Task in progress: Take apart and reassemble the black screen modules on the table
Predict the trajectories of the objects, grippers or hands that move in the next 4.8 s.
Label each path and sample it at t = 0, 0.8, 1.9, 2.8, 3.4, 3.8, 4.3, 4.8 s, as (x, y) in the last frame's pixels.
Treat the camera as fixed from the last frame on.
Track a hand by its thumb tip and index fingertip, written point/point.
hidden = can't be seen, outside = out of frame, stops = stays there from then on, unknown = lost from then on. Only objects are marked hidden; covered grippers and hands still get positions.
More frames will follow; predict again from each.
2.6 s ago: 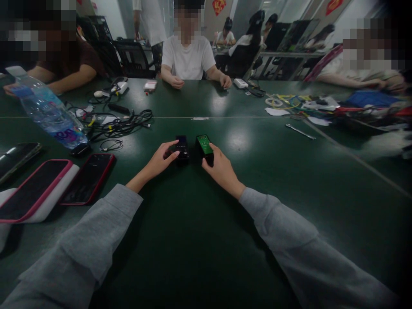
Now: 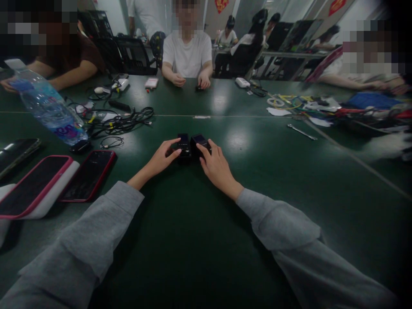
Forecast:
black plastic module casing: (184, 147) (184, 147) (184, 147) (184, 147) (181, 146) (180, 145) (181, 141) (158, 137)
black plastic module casing: (201, 146) (211, 144) stops
left hand: (180, 151)/(180, 139) (179, 151)/(180, 139) (187, 161)/(181, 153) (186, 161)/(180, 155) (186, 162)/(179, 156) (185, 160)/(180, 154) (185, 159)/(181, 155) (165, 150)/(160, 146)
right hand: (203, 158)/(198, 144) (208, 154)/(209, 139) stops

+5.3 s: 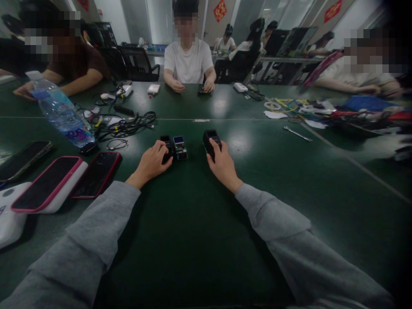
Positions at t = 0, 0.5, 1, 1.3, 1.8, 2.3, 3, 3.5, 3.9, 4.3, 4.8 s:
black plastic module casing: (212, 143) (197, 142) (194, 147) (192, 147) stops
circuit board with small screen: hidden (212, 145) (212, 145) (212, 145) (212, 145) (212, 145) (212, 145) (212, 145) (211, 145) (210, 145) (204, 144)
left hand: (171, 158)/(167, 153) (171, 158)/(167, 153) (171, 158)/(168, 153) (172, 159)/(170, 154) (176, 163)/(168, 155) (174, 160)/(168, 155) (174, 160)/(168, 155) (173, 156)/(168, 153) (161, 144)/(161, 147) (154, 139)/(156, 145) (158, 143)/(159, 145)
right hand: (210, 155)/(211, 139) (195, 155)/(194, 138) (192, 160)/(195, 143) (191, 162)/(191, 145) (191, 161)/(189, 145) (191, 161)/(190, 146) (194, 159)/(191, 147) (194, 159)/(190, 147) (206, 152)/(199, 142) (219, 144)/(217, 139) (207, 147)/(206, 141)

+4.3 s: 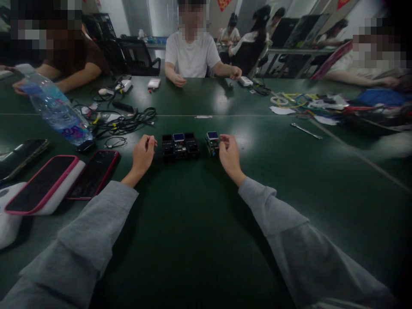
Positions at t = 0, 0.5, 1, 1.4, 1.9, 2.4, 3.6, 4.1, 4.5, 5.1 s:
circuit board with small screen: (213, 143) (206, 142) stops
left hand: (153, 137)/(155, 144) (158, 141)/(158, 143) (159, 142)/(159, 144) (160, 142)/(160, 144) (161, 143)/(160, 143) stops
right hand: (222, 142)/(220, 136) (210, 146)/(208, 139) (207, 147)/(204, 140) (207, 147)/(205, 140) (211, 145)/(208, 141) (212, 145)/(209, 141) (211, 146)/(207, 142) (204, 152)/(201, 148) (203, 152)/(202, 150) (206, 150)/(204, 149)

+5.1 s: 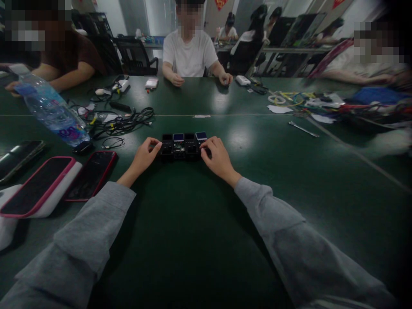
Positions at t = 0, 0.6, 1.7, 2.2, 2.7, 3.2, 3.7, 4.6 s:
right hand: (204, 150)/(202, 149) (205, 148)/(208, 141) (208, 147)/(211, 141) (209, 145)/(212, 141) (210, 144)/(213, 140) (212, 141)/(216, 140) (214, 140)/(217, 139) (208, 141)/(209, 140)

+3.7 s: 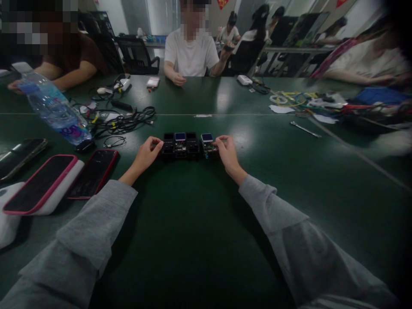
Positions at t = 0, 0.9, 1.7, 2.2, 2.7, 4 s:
circuit board with small screen: (209, 146) (204, 146) (204, 146) (207, 144) (206, 145) outside
right hand: (216, 139)/(218, 139) (210, 140)/(211, 139) (211, 140)/(212, 137) (209, 143)/(212, 138) (204, 153)/(205, 135) (326, 186)/(353, 162)

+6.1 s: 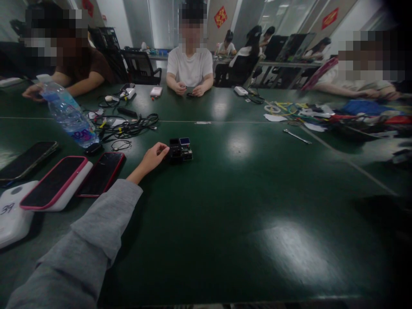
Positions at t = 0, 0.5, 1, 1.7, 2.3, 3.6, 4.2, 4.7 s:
black plastic module casing: hidden (252, 151) (210, 143) stops
left hand: (168, 149)/(167, 150) (169, 150)/(167, 150) (170, 151)/(168, 150) (170, 151)/(168, 147) (172, 157)/(178, 153) (164, 152)/(169, 152) (165, 152)/(172, 150) (167, 152)/(174, 154)

